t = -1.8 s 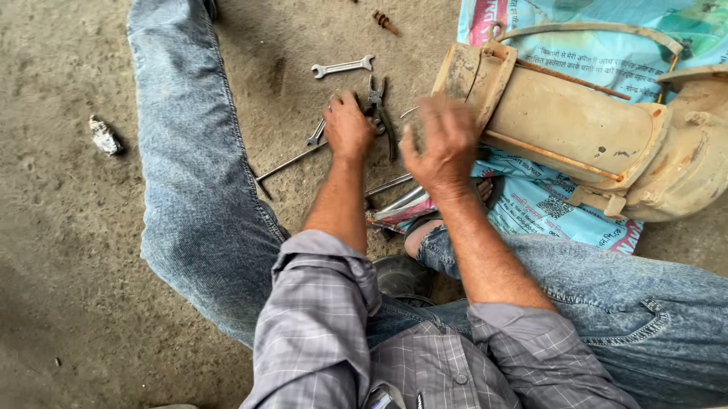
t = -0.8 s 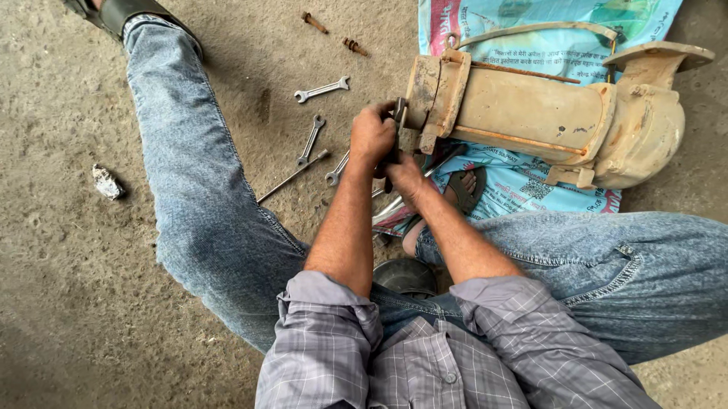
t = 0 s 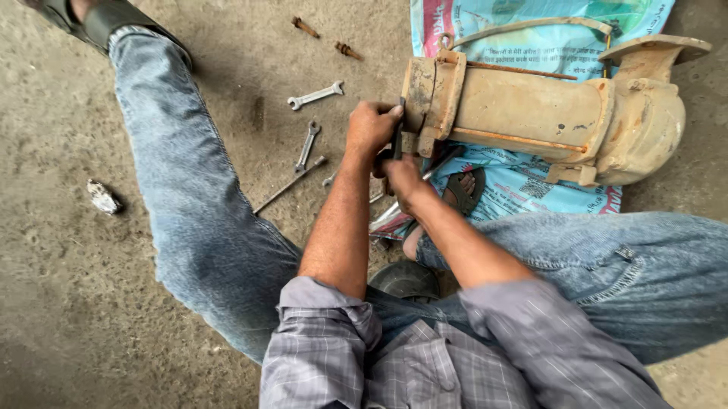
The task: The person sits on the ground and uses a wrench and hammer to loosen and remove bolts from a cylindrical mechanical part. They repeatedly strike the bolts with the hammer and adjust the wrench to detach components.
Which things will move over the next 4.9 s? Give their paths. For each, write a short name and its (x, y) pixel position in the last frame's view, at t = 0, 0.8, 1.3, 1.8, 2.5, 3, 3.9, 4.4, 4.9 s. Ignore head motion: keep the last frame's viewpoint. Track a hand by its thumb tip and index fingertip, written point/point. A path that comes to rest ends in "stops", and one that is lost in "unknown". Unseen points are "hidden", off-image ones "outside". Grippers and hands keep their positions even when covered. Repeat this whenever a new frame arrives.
left hand: (401, 109)/(394, 110) (397, 117)/(397, 109) (400, 103)/(399, 104) (404, 99)/(392, 105) (399, 100)/(385, 102) (367, 118)/(362, 117) (517, 215)/(502, 214) (527, 257)/(503, 248) (499, 217)/(475, 218)
right hand: (377, 153)/(373, 162) (369, 160)/(370, 150) (377, 155)/(371, 157) (375, 147)/(372, 155) (372, 154)/(365, 164) (373, 148)/(372, 157) (524, 90)/(542, 82) unknown

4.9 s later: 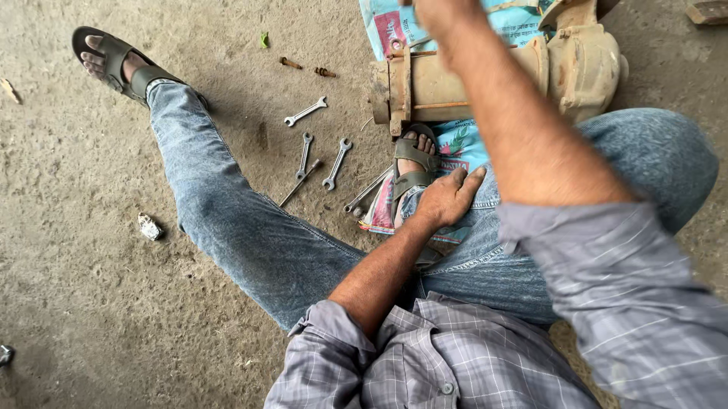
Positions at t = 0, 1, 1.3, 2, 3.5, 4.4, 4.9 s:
dark-handled pliers: hidden (373, 132) (372, 130) (371, 136) (379, 131) (349, 191) (332, 223)
large open-end wrench: (337, 164) (337, 164) (337, 164) (337, 164) (337, 164) (351, 156) (335, 148)
long ring spanner: (370, 189) (370, 189) (370, 189) (370, 189) (370, 189) (370, 186) (353, 182)
left hand: (478, 174)/(464, 188) (377, 131)/(379, 133) (374, 128)/(370, 124) (374, 134)/(371, 139) (396, 143)/(394, 159) (355, 176)/(344, 165) (345, 150)/(345, 158)
right hand: outside (368, 162)/(367, 157) (363, 165)/(374, 153) (357, 169)/(364, 159) (382, 179)/(379, 186) (379, 208)/(377, 203) (369, 196)/(362, 187)

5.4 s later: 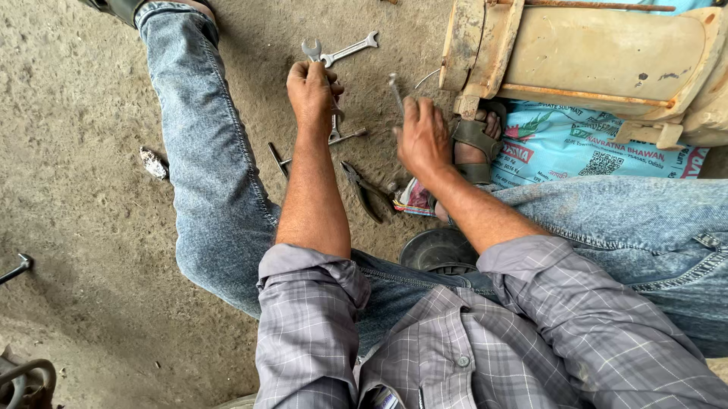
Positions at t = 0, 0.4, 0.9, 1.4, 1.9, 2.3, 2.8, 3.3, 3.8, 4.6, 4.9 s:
large open-end wrench: (320, 70) (365, 93) (319, 83) (292, 120) (314, 97) (315, 117) (308, 125) (231, 126) (293, 94) (272, 92) (277, 95)
ball-peen hammer with steel handle: hidden hidden hidden (425, 164) (425, 164) (425, 164) (444, 105) (477, 5) outside (495, 88) (515, 89)
left hand: (319, 67)/(322, 67) (359, 88)/(359, 83) (320, 74)/(319, 68) (302, 84)/(302, 88) (320, 68)/(325, 78) (278, 75)/(283, 75) (276, 97)/(258, 75) (203, 99)/(201, 74) (300, 45)/(315, 46) (305, 39)/(315, 36) (305, 43)/(321, 39)
right hand: (399, 125)/(409, 104) (391, 189)/(397, 184) (384, 202)/(391, 185) (375, 148)/(369, 125) (377, 190)/(379, 188) (391, 168)/(395, 164) (307, 156)/(315, 136) (399, 34)/(372, 10) outside (448, 112)/(483, 91) (468, 106)/(502, 90)

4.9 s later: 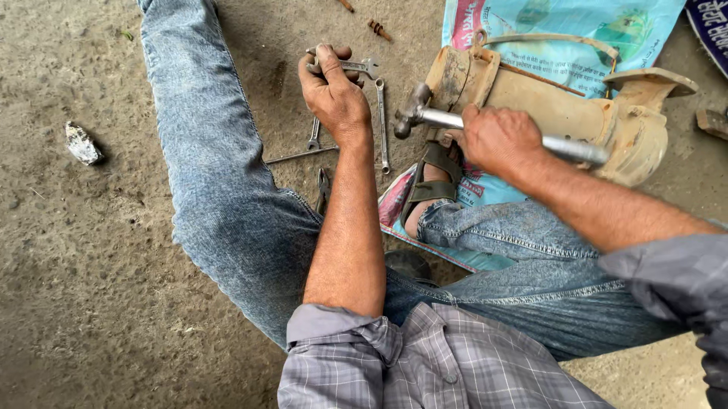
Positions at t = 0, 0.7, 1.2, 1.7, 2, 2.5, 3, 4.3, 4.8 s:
large open-end wrench: (345, 67) (355, 61) (399, 79) (416, 86) (420, 81) (447, 126) (409, 124) (412, 87) (422, 108)
ball-peen hammer with steel handle: (483, 128) (467, 157) (525, 144) (563, 135) (547, 121) (552, 121) (553, 123) (547, 103) (534, 102)
left hand: (322, 48)/(333, 49) (333, 46)/(343, 45) (395, 61)/(397, 66) (415, 76)/(414, 78) (422, 69)/(416, 69) (455, 104)/(448, 78) (412, 129)/(392, 101) (419, 74)/(418, 69) (430, 101)/(427, 95)
right hand: (449, 134)/(476, 126) (435, 165)/(454, 151) (479, 164)/(511, 151) (551, 146)/(583, 135) (544, 132)/(572, 123) (547, 134)/(573, 128) (548, 134)/(575, 128) (548, 122)/(568, 109) (542, 125)/(559, 108)

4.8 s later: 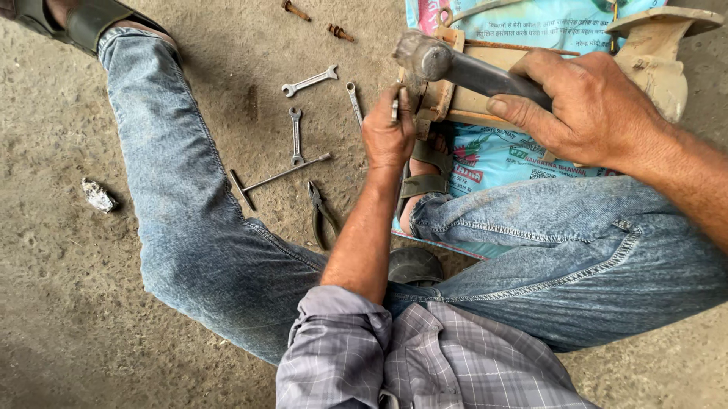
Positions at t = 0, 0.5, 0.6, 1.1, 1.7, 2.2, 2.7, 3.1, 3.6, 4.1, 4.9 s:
large open-end wrench: (397, 105) (386, 111) (384, 108) (387, 107) (391, 102) (411, 92) (409, 91) (411, 89) (419, 80) (427, 71) (409, 44)
ball-peen hammer with steel handle: (500, 83) (481, 146) (479, 155) (468, 191) (490, 155) (508, 150) (504, 161) (506, 145) (526, 110) (553, 59) (511, 74)
left hand: (402, 96)/(399, 90) (398, 94)/(395, 84) (395, 94)/(392, 85) (398, 97)/(397, 90) (402, 95)/(398, 89) (406, 98)/(404, 79) (409, 91)/(409, 73) (415, 90)/(414, 66) (409, 91)/(422, 42) (431, 64)/(428, 50) (429, 43)/(420, 19)
right hand: (502, 112)/(524, 88) (450, 175)/(447, 133) (444, 177)/(444, 129) (437, 206)/(413, 160) (450, 183)/(433, 141) (466, 156)/(439, 126) (477, 185)/(465, 144) (492, 165)/(508, 124) (512, 133)/(537, 95) (565, 84)/(585, 56) (505, 84)/(530, 65)

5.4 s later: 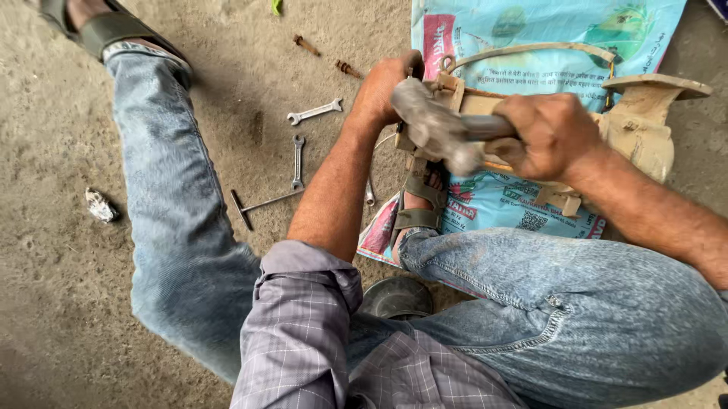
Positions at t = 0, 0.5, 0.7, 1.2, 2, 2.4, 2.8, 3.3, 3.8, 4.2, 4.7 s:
large open-end wrench: (412, 83) (412, 78) (412, 77) (409, 84) (404, 96) stops
ball-peen hammer with steel handle: (483, 127) (479, 122) (494, 105) (482, 92) (493, 75) (481, 66) (481, 70) (467, 62) (465, 71) (490, 34) outside
left hand: (424, 92)/(418, 71) (429, 97)/(420, 63) (429, 83)/(418, 57) (439, 86)/(434, 70) (435, 65)/(406, 63) (430, 62)/(404, 66) (425, 65)/(411, 74) (423, 74)/(409, 84) (421, 64)/(412, 78) (418, 73)/(407, 80) (421, 66)/(411, 80)
right hand: (484, 139)/(506, 116) (483, 131)/(504, 118) (491, 116)/(515, 114) (478, 109)/(503, 97) (491, 76)/(502, 98) (476, 75)/(484, 86) (468, 67)/(476, 82) (451, 61)/(455, 48) (440, 78)/(452, 54) (458, 26)/outside (453, 22)/outside

